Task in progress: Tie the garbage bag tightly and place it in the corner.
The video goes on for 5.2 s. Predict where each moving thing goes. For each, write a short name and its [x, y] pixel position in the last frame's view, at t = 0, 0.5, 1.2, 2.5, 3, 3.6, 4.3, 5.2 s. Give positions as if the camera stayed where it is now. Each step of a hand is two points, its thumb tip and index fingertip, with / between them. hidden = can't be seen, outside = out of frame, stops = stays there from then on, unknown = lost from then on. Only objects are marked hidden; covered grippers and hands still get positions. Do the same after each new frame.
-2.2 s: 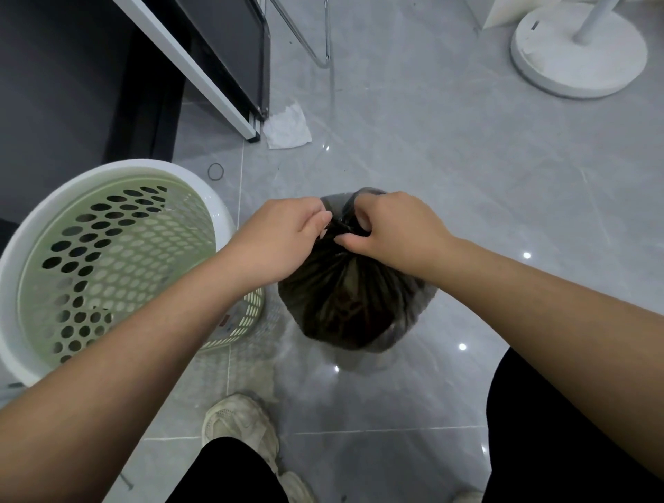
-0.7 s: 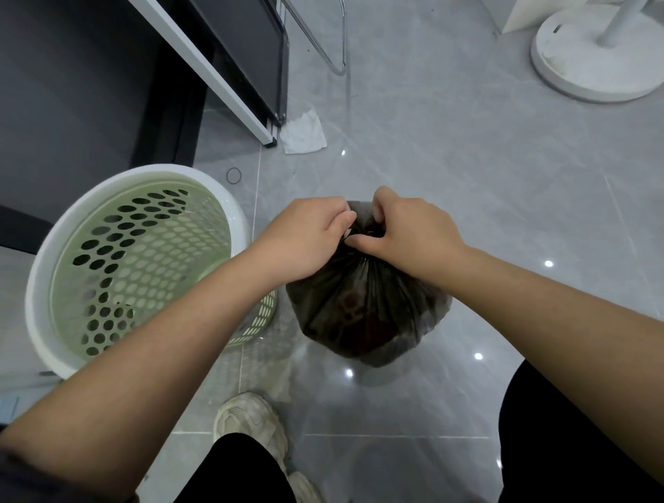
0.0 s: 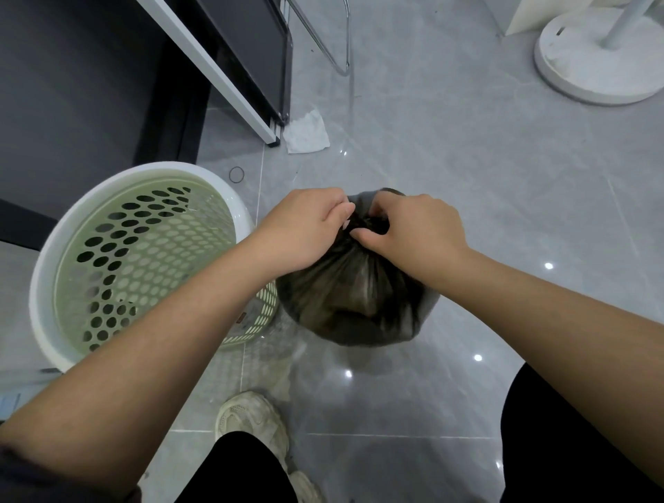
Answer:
translucent black garbage bag with a small knot: [358, 278] [378, 293] [381, 259] [378, 280] [398, 301] [391, 302] [389, 285] [386, 278]
left hand: [350, 200]/[344, 226] [350, 202]/[341, 226] [358, 252]/[345, 266] [383, 218]/[401, 213] [398, 242]/[400, 244] [386, 235]/[390, 237] [387, 245]/[382, 243] [391, 243]/[394, 241]
right hand: [354, 225]/[375, 212] [356, 230]/[354, 231] [377, 229]/[371, 234] [405, 246]/[405, 257] [404, 253]/[408, 261] [394, 254]/[386, 250] [397, 240]/[392, 237] [398, 239]/[390, 243]

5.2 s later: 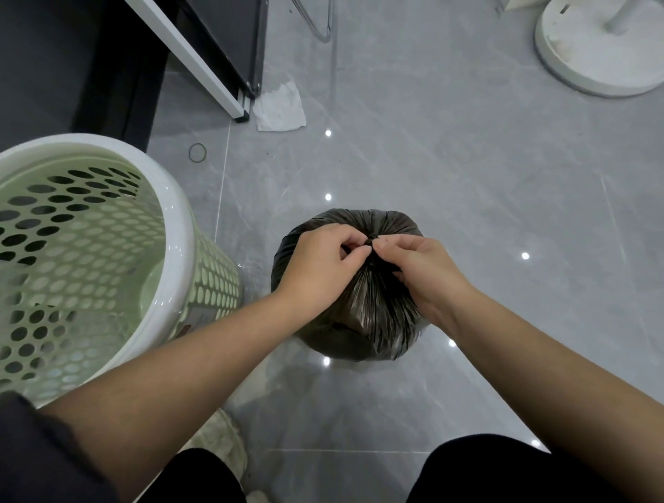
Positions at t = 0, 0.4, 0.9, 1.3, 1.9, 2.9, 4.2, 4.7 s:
translucent black garbage bag with a small knot: [358, 286] [357, 289] [376, 257] hidden hidden hidden hidden hidden
left hand: [366, 246]/[369, 243] [358, 253]/[364, 258] [369, 201]/[378, 208] unknown
right hand: [374, 242]/[365, 246] [375, 250]/[373, 242] [372, 231]/[364, 206] unknown

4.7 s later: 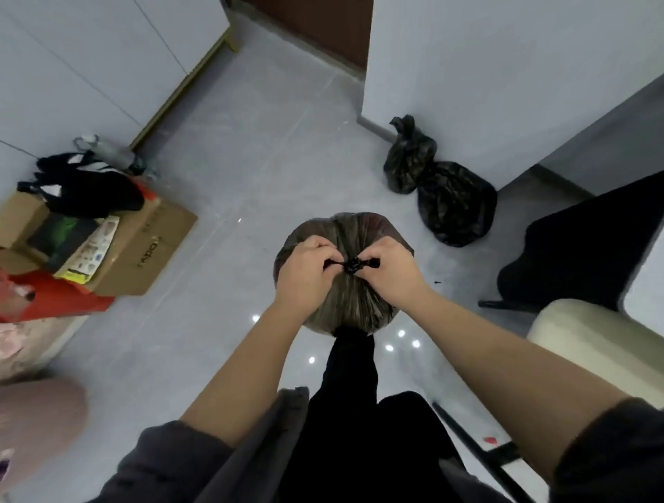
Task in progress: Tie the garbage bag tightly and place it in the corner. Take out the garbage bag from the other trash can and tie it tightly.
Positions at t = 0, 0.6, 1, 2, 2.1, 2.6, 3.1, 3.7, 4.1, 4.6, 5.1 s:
translucent black garbage bag with a small knot: [347, 274] [440, 204] [455, 199] [453, 200] [453, 200] [453, 200] [453, 200] [453, 200] [453, 200] [453, 200] hidden
left hand: [338, 264]/[340, 262] [439, 192]/[440, 193] [455, 184]/[457, 183] [435, 205]/[434, 197] [429, 220]/[431, 211] [423, 338]/[423, 329] [439, 479]/[437, 467] outside outside outside outside
right hand: [352, 270]/[351, 263] [448, 197]/[447, 195] [466, 188]/[465, 186] [449, 221]/[445, 218] [445, 234]/[442, 229] [451, 338]/[444, 332] [468, 460]/[461, 454] outside outside outside outside

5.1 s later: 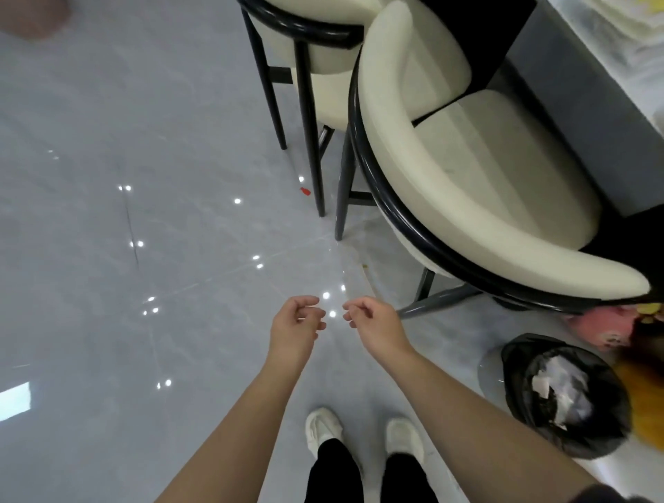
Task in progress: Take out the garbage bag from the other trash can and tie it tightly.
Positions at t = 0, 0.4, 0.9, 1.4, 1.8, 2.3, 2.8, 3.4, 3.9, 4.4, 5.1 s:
black garbage bag with paper waste: [565, 394] [565, 394] [565, 394] [571, 410] [554, 418] [533, 416] [529, 418] [553, 400] [552, 418] [556, 435] [547, 419]
off-white plastic trash can: [539, 392] [539, 392] [539, 392] [539, 392] [548, 413] [528, 422] [542, 421] [599, 437] outside outside [550, 456]
left hand: [312, 311]/[318, 301] [392, 379]/[397, 371] [451, 370]/[458, 369] [521, 379]/[522, 383] [493, 342]/[494, 347] [511, 360]/[495, 360] [484, 374]/[475, 384] [495, 372]/[487, 378] [488, 363]/[486, 374] [580, 387]/[571, 392] [511, 385]/[500, 389]
right hand: [353, 306]/[342, 307] [420, 361]/[412, 363] [499, 341]/[492, 340] [549, 342]/[549, 348] [526, 350]/[523, 327] [539, 336]/[529, 332] [557, 379]/[580, 386] [595, 374]/[604, 373] [661, 409]/[658, 397] [571, 390]/[578, 365] [574, 376]/[560, 370]

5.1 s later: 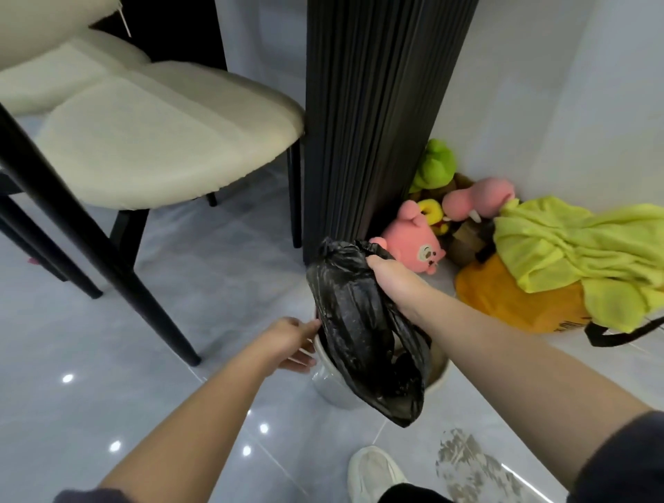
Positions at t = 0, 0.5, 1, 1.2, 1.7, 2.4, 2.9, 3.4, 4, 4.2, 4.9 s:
black garbage bag with paper waste: [370, 330] [405, 318] [408, 241] [367, 248] [220, 373] [193, 424] [180, 427] [183, 412] [200, 441] [193, 434] [176, 421]
off-white plastic trash can: [363, 358] [384, 347] [384, 340] [379, 323] stops
left hand: [319, 321]/[313, 337] [322, 320]/[318, 335] [318, 317]/[315, 319] [296, 300]/[296, 299] [124, 370]/[132, 380] [106, 439]/[120, 453] [136, 429]/[117, 443] [89, 410]/[106, 408] [103, 424]/[105, 434] [85, 430]/[86, 442] [46, 439]/[54, 441]
right hand: [360, 255]/[355, 266] [383, 251]/[390, 245] [404, 158]/[408, 141] [357, 162]/[359, 146] [211, 289]/[213, 283] [186, 346]/[208, 380] [191, 397]/[211, 364] [202, 360]/[206, 350] [263, 367]/[275, 353] [293, 337]/[292, 342] [292, 303]/[274, 292]

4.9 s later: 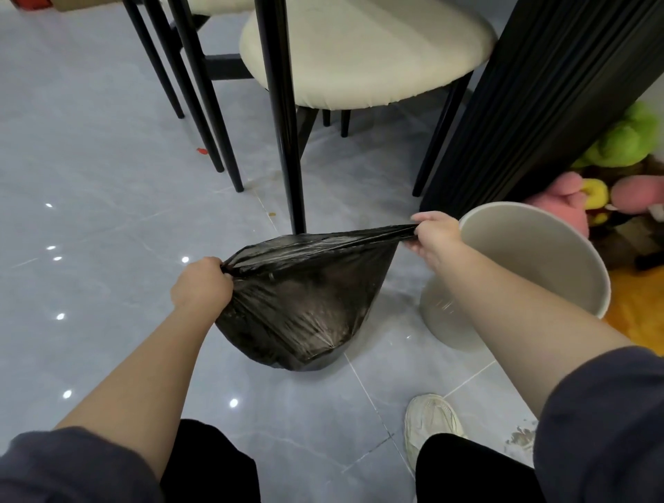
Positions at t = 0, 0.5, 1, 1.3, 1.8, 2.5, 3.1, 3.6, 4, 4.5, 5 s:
black garbage bag with paper waste: [303, 299] [314, 288] [322, 317] [314, 331] [311, 298] [314, 309] [321, 330] [330, 309] [325, 321] [338, 319] [335, 317]
left hand: [218, 274]/[221, 278] [269, 251]/[277, 253] [334, 276]/[333, 225] [320, 259]/[331, 264] [297, 237]/[310, 242] [293, 243]/[307, 234] [286, 231]/[293, 231] [289, 254]/[292, 260] [285, 243]/[289, 232] [348, 293]/[333, 253] [335, 293]/[341, 281]
right hand: [422, 236]/[410, 220] [398, 228]/[384, 227] [345, 241]/[337, 250] [352, 246]/[329, 240] [323, 259]/[317, 259] [313, 241]/[300, 250] [304, 266]/[297, 272] [289, 237]/[290, 266] [297, 274]/[295, 265] [325, 238]/[327, 244] [327, 262]/[334, 264]

